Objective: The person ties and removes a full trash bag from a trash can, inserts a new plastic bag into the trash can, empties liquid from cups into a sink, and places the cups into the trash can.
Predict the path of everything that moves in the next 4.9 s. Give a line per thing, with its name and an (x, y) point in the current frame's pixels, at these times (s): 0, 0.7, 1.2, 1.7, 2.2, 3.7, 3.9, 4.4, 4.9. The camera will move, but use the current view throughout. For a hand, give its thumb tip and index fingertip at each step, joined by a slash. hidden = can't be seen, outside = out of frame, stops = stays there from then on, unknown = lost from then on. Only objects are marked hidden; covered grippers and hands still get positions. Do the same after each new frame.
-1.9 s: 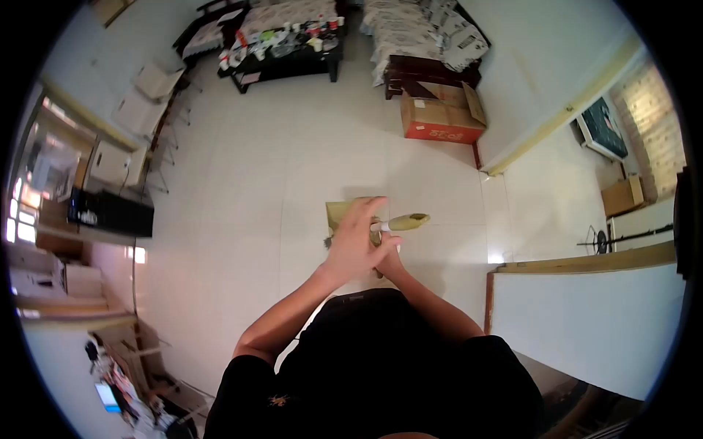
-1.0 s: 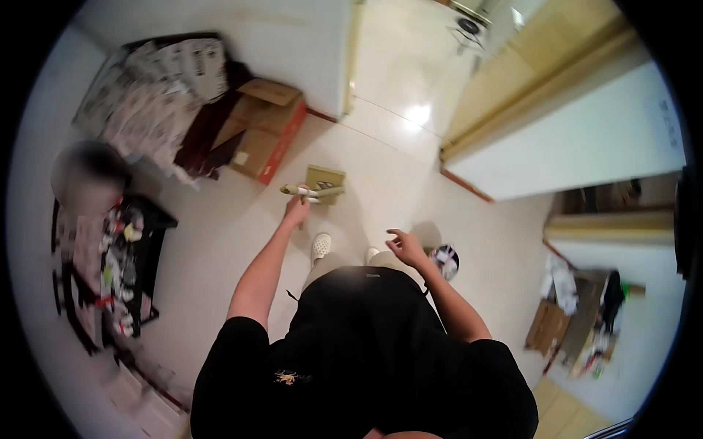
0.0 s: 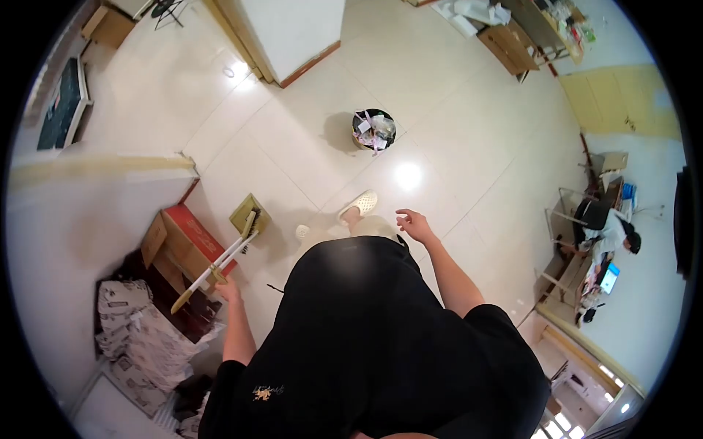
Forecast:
olive-green broom and dustpan set: (244, 228) (306, 178) stops
left hand: (226, 274)/(222, 277) (346, 135)/(344, 138) (356, 112)/(356, 118) (363, 108)/(365, 108) (363, 107)/(365, 108) (357, 115)/(360, 117) stops
right hand: (399, 219)/(398, 212) (401, 164)/(397, 164) (399, 140)/(393, 143) (399, 134)/(396, 136) (403, 129)/(402, 131) (399, 135)/(395, 134) stops

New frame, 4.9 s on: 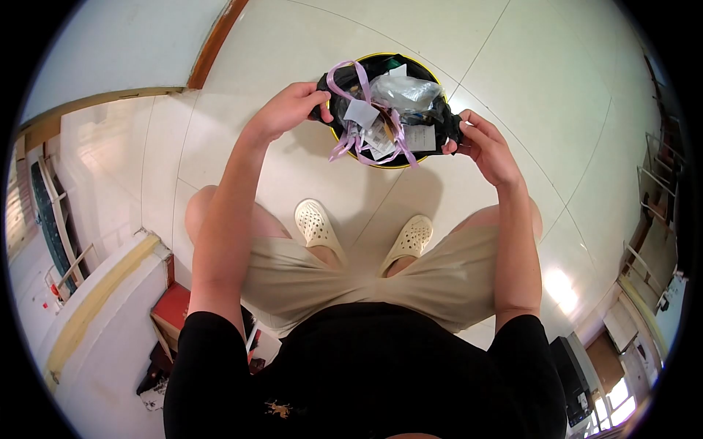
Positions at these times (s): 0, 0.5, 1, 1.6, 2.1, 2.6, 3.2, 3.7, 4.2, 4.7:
full black trash bag: (386, 111) (387, 110) (385, 113) (385, 126) (374, 123) hidden hidden hidden hidden outside
left hand: (327, 94)/(329, 108) (330, 83)/(334, 96) (305, 65)/(305, 78) (322, 52)/(349, 54) (248, 30)/(290, 33) unknown
right hand: (463, 122)/(455, 127) (483, 111)/(476, 115) (520, 113)/(509, 110) (509, 101)/(494, 83) (556, 122)/(551, 88) unknown

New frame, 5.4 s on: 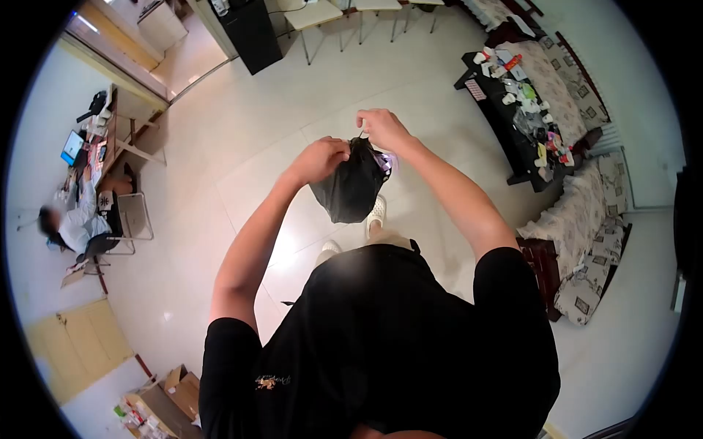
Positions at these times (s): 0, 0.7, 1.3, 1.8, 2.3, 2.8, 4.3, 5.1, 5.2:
full black trash bag: (351, 182) (377, 102) (330, 107) (323, 108) (328, 116) (337, 117) (347, 112) (343, 112) (348, 110)
left hand: (346, 156)/(345, 154) (351, 92)/(351, 92) (327, 82)/(325, 85) (308, 86)/(307, 85) (318, 97)/(327, 103) (324, 101)/(329, 102) (348, 109)/(346, 110) (344, 90)/(341, 75) (353, 87)/(352, 74)
right hand: (370, 131)/(363, 124) (359, 72)/(355, 68) (347, 79)/(342, 81) (325, 100)/(318, 104) (327, 102)/(323, 102) (345, 103)/(342, 108) (351, 93)/(347, 90) (347, 91)/(343, 90) (349, 89)/(349, 92)

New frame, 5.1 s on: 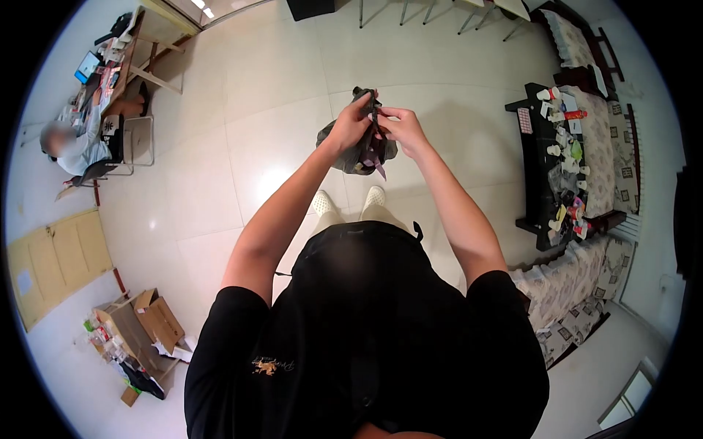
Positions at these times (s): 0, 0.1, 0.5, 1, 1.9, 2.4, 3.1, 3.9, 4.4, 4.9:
full black trash bag: (361, 143) (369, 143) (397, 134) (394, 129) (403, 126) (391, 129) (361, 124) (362, 116) (354, 115) (259, 183)
left hand: (373, 115)/(377, 93) (384, 117)/(390, 98) (408, 109)/(406, 106) (394, 95)/(392, 95) (368, 141)/(364, 141) (364, 155)/(368, 155) (344, 93)/(360, 79) (341, 90)/(337, 103) (297, 87)/(296, 102) (244, 196)/(253, 195)
right hand: (375, 118)/(372, 111) (380, 116)/(379, 117) (426, 111)/(430, 114) (433, 102)/(444, 105) (437, 85)/(445, 86) (431, 83)/(440, 85) (421, 98)/(411, 92) (417, 109)/(415, 109) (402, 112)/(400, 118) (286, 179)/(281, 178)

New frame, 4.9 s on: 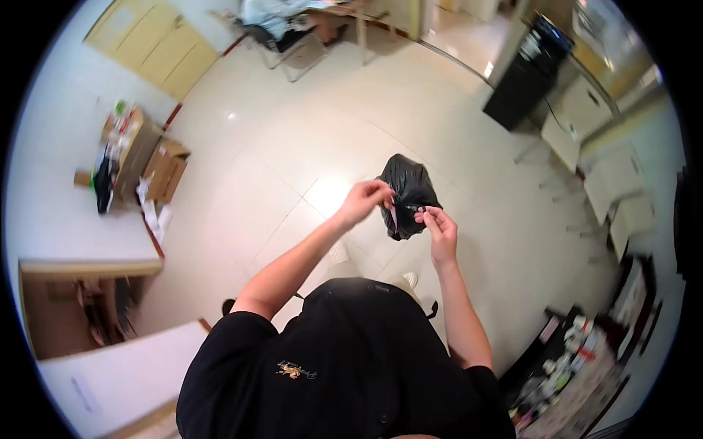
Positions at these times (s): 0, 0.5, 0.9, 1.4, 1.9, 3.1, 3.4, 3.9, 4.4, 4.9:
full black trash bag: (406, 195) (254, 190) (217, 192) (177, 164) (161, 135) (143, 150) (150, 169) (173, 177) stops
left hand: (388, 190)/(392, 196) (233, 188)/(235, 179) (187, 187)/(190, 184) (151, 159)/(153, 158) (143, 126)/(144, 126) (129, 139)/(130, 141) (137, 155)/(138, 156) (161, 168)/(162, 169) (158, 146)/(161, 147) (160, 139)/(164, 142)
right hand: (426, 214)/(422, 209) (231, 187)/(234, 181) (198, 168)/(201, 172) (172, 110)/(173, 115) (157, 101)/(158, 100) (131, 112)/(133, 114) (127, 127)/(129, 128) (141, 128)/(143, 129) (129, 140)/(129, 137) (135, 164)/(136, 164)

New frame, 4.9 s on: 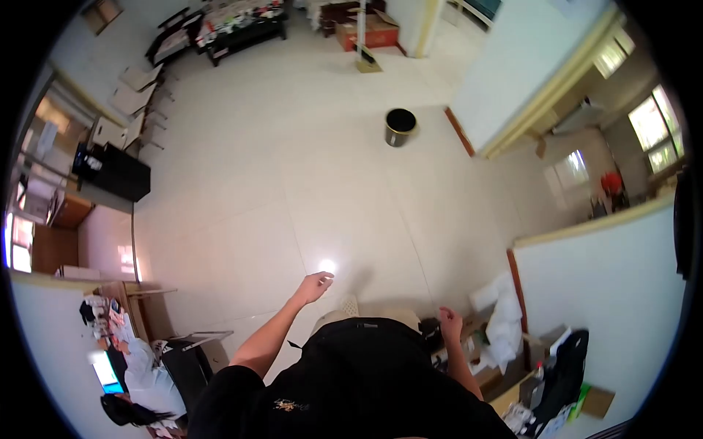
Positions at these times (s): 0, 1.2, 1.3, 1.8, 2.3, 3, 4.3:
left hand: (331, 281)/(332, 277) (197, 114)/(197, 116) (186, 100)/(186, 102) (172, 72)/(172, 74) (156, 70)/(157, 71) (149, 51)/(150, 53) (150, 45)/(151, 47)
right hand: (442, 311)/(441, 312) (292, 89)/(294, 92) (292, 93)/(295, 96) (239, 60)/(242, 62) (208, 43)/(209, 44) (185, 32)/(186, 34) (161, 34)/(161, 35)

